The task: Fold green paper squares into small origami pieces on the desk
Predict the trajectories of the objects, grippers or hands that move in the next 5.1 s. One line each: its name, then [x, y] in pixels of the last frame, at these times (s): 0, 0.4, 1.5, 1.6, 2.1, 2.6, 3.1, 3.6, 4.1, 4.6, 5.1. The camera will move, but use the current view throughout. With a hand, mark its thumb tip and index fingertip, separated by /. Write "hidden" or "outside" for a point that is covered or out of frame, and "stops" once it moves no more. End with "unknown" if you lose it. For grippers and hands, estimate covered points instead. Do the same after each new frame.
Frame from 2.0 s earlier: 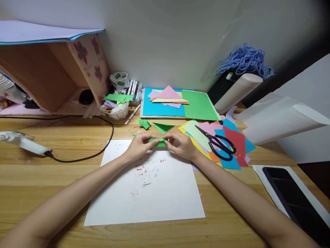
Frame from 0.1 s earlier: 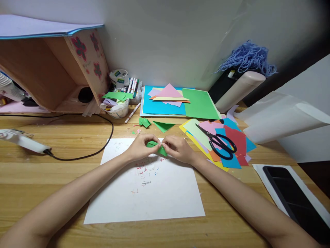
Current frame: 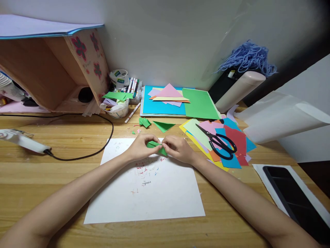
left hand: [162, 146]/[160, 147] [161, 148]/[160, 149] [161, 149]/[160, 150] [161, 147]/[160, 149] [161, 143]/[161, 148] [158, 141]/[162, 139] [160, 141]/[161, 141] [160, 140]/[160, 144] [160, 140]/[158, 138] [162, 143]/[158, 138] [162, 144]/[159, 137]
right hand: [164, 145]/[164, 149] [164, 146]/[165, 150] [165, 146]/[166, 152] [165, 145]/[166, 151] [166, 143]/[167, 149] [167, 140]/[169, 145] [164, 141]/[164, 141] [163, 140]/[164, 142] stops

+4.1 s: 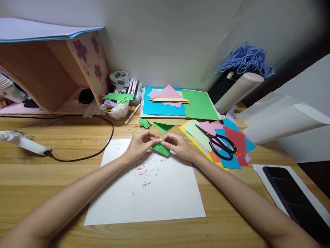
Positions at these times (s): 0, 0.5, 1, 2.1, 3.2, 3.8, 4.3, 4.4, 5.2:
left hand: [160, 141]/[158, 139] [162, 144]/[158, 139] [162, 145]/[159, 138] [162, 144]/[163, 134] stops
right hand: [162, 143]/[162, 145] [163, 143]/[163, 145] [163, 143]/[163, 145] [162, 144]/[163, 145] [164, 144]/[164, 146] [164, 150]/[163, 148] stops

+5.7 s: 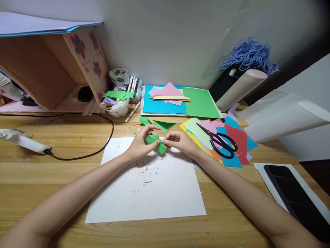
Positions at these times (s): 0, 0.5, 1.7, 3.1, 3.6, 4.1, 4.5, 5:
left hand: [160, 140]/[159, 131] [162, 143]/[161, 131] [161, 138]/[159, 140] [160, 141]/[159, 144] [160, 142]/[159, 143] [162, 141]/[160, 143] stops

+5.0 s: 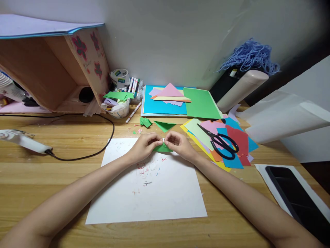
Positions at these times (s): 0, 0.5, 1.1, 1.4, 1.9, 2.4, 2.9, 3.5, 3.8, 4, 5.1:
green folded origami paper: [163, 148] [160, 147] [159, 147] [160, 147] [159, 146] [160, 147] [161, 147] [159, 143] [165, 143] [165, 141] [158, 132]
right hand: [164, 142]/[166, 143] [163, 141]/[167, 142] [162, 143]/[165, 144] [162, 142]/[166, 144] [162, 142]/[166, 143] [162, 143]/[165, 144] [162, 143]/[166, 144] [162, 142]/[165, 142] [165, 137]/[168, 138] [164, 139]/[166, 136] [166, 142]/[163, 139]

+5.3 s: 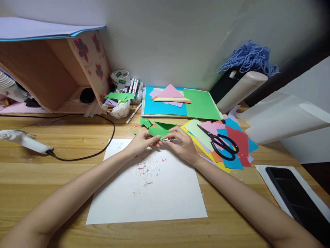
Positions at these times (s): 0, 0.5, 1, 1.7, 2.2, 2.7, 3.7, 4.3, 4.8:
green folded origami paper: [158, 133] [159, 134] [159, 135] [158, 137] [158, 136] [160, 133] [163, 143] [164, 145] [163, 146]
left hand: [162, 137]/[162, 142] [163, 140]/[163, 144] [163, 141]/[163, 144] [165, 144]/[163, 146] [163, 139]/[160, 141] [162, 137]/[165, 137] [165, 141]/[163, 141] [163, 140]/[163, 145] [163, 139]/[161, 143]

